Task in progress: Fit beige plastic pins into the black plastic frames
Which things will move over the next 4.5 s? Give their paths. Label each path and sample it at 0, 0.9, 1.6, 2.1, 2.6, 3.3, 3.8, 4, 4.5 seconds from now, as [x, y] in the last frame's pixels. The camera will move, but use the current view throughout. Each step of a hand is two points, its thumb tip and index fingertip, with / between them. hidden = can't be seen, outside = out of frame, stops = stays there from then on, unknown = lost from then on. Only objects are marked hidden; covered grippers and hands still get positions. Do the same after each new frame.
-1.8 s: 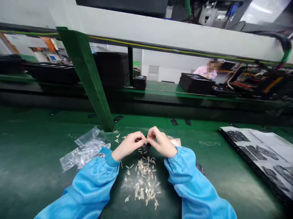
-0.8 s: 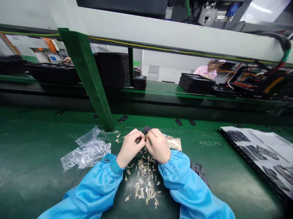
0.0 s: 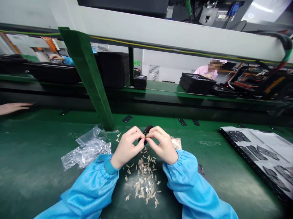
black plastic frame: [146, 133] [146, 145] [144, 130] [144, 130] [144, 131] [144, 133] stops
small beige pin: [145, 137] [146, 144] hidden hidden hidden hidden hidden hidden hidden
left hand: [143, 138]/[145, 143] [144, 141]/[143, 149] [142, 140]/[146, 141] [141, 142]/[147, 142] [141, 142]/[146, 142] [140, 143]/[146, 144] [139, 143]/[144, 145] stops
right hand: [148, 138]/[146, 140] [152, 142]/[147, 146] [153, 136]/[155, 140] [155, 137]/[155, 141] [154, 138]/[154, 143] [152, 138]/[154, 141] [152, 138]/[154, 142] [154, 140]/[155, 144] [154, 143]/[156, 147]

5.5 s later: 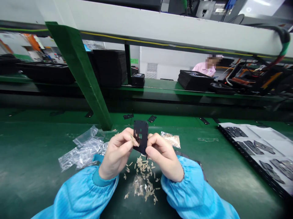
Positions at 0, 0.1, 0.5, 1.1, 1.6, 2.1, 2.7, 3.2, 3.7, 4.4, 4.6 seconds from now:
black plastic frame: [141, 136] [141, 137] [141, 138] [141, 140] [136, 138] [155, 123] [157, 116] stops
black plastic frame: [152, 119] [152, 119] [152, 119] [152, 119] [152, 119] [152, 119] [166, 113] hidden hidden hidden hidden
small beige pin: hidden hidden hidden hidden hidden hidden [132, 125] [149, 142] hidden hidden hidden
left hand: [135, 141]/[134, 148] [135, 141]/[135, 148] [136, 142]/[135, 148] [139, 142]/[138, 146] [134, 144]/[138, 150] [128, 125]/[128, 130] [132, 126]/[132, 133] [146, 141]/[146, 147] [140, 136]/[143, 141] [139, 137]/[140, 143] [139, 137]/[140, 143]
right hand: [147, 148]/[149, 154] [149, 149]/[150, 155] [150, 148]/[151, 153] [145, 157]/[148, 148] [153, 144]/[153, 155] [149, 124]/[151, 125] [162, 116]/[164, 114] [150, 126]/[153, 132] [145, 136]/[143, 139] stops

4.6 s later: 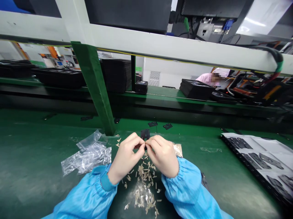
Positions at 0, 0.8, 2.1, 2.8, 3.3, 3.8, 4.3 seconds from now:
black plastic frame: [145, 136] [147, 137] [148, 141] [149, 140] [149, 140] [144, 140] [144, 152]
small beige pin: hidden hidden [145, 146] [145, 146] [145, 146] [140, 140] [144, 149]
left hand: [143, 144]/[144, 150] [144, 145]/[144, 152] [141, 147]/[144, 153] [141, 147]/[144, 153] [141, 146]/[144, 152] [137, 140]/[136, 147] [142, 149]/[139, 155]
right hand: [148, 143]/[145, 145] [149, 145]/[146, 147] [148, 147]/[144, 149] [148, 147]/[145, 149] [148, 147]/[144, 149] [150, 150]/[149, 157] [151, 147]/[146, 152]

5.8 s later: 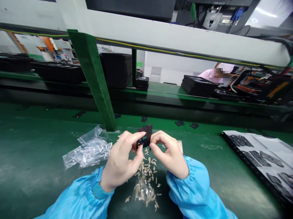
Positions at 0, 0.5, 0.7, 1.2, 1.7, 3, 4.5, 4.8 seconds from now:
left hand: [138, 146]/[145, 133] [138, 146]/[145, 133] [138, 146]/[144, 132] [138, 147]/[142, 131] [138, 145]/[143, 131] [137, 146]/[145, 132] [137, 144]/[138, 132] [138, 144]/[137, 132]
right hand: [152, 144]/[154, 149] [150, 143]/[154, 147] [151, 144]/[155, 148] [151, 145]/[154, 149] [151, 146]/[155, 149] [151, 147]/[153, 149] [148, 152]/[156, 152] [154, 148]/[153, 155]

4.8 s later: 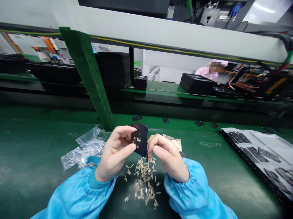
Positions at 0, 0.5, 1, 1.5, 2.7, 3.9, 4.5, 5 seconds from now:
black plastic frame: [140, 140] [143, 141] [143, 142] [144, 143] [144, 148] [136, 140] [136, 133] [170, 122]
left hand: [135, 144]/[133, 132] [143, 146]/[140, 141] [145, 148]/[143, 144] [147, 149]/[143, 144] [141, 151]/[138, 149] [138, 147]/[136, 143] [139, 139]/[136, 135] [130, 124]/[130, 121]
right hand: [150, 147]/[150, 154] [150, 151]/[152, 158] [150, 147]/[153, 155] [148, 154]/[151, 157] [153, 156]/[154, 167] [149, 150]/[153, 159] [145, 140]/[148, 145] [166, 122]/[169, 121]

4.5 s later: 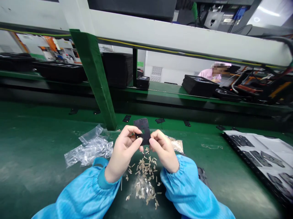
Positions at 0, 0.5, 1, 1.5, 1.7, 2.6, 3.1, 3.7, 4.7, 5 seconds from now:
black plastic frame: [143, 131] [172, 123] [174, 124] [179, 127] stops
black plastic frame: [160, 120] [160, 120] [161, 112] [143, 128] [145, 130] [138, 132] [144, 136] [144, 134] [144, 129] [142, 125]
small beige pin: hidden hidden hidden hidden hidden hidden hidden [145, 141] [146, 136] [145, 134]
left hand: [142, 138]/[140, 134] [134, 123]/[133, 121] [136, 127]/[137, 125] [140, 127]/[141, 128] [141, 128]/[142, 127] [138, 137]/[142, 132] [143, 144]/[144, 147] [142, 141]/[144, 144] [144, 138]/[146, 140] [141, 135]/[142, 139]
right hand: [149, 140]/[151, 145] [168, 123]/[171, 122] [160, 119]/[161, 118] [152, 126]/[152, 130] [149, 129]/[149, 134] [145, 147]/[146, 145] [145, 146]/[145, 146] [147, 141]/[146, 140] [148, 137]/[146, 139] [155, 137]/[149, 137]

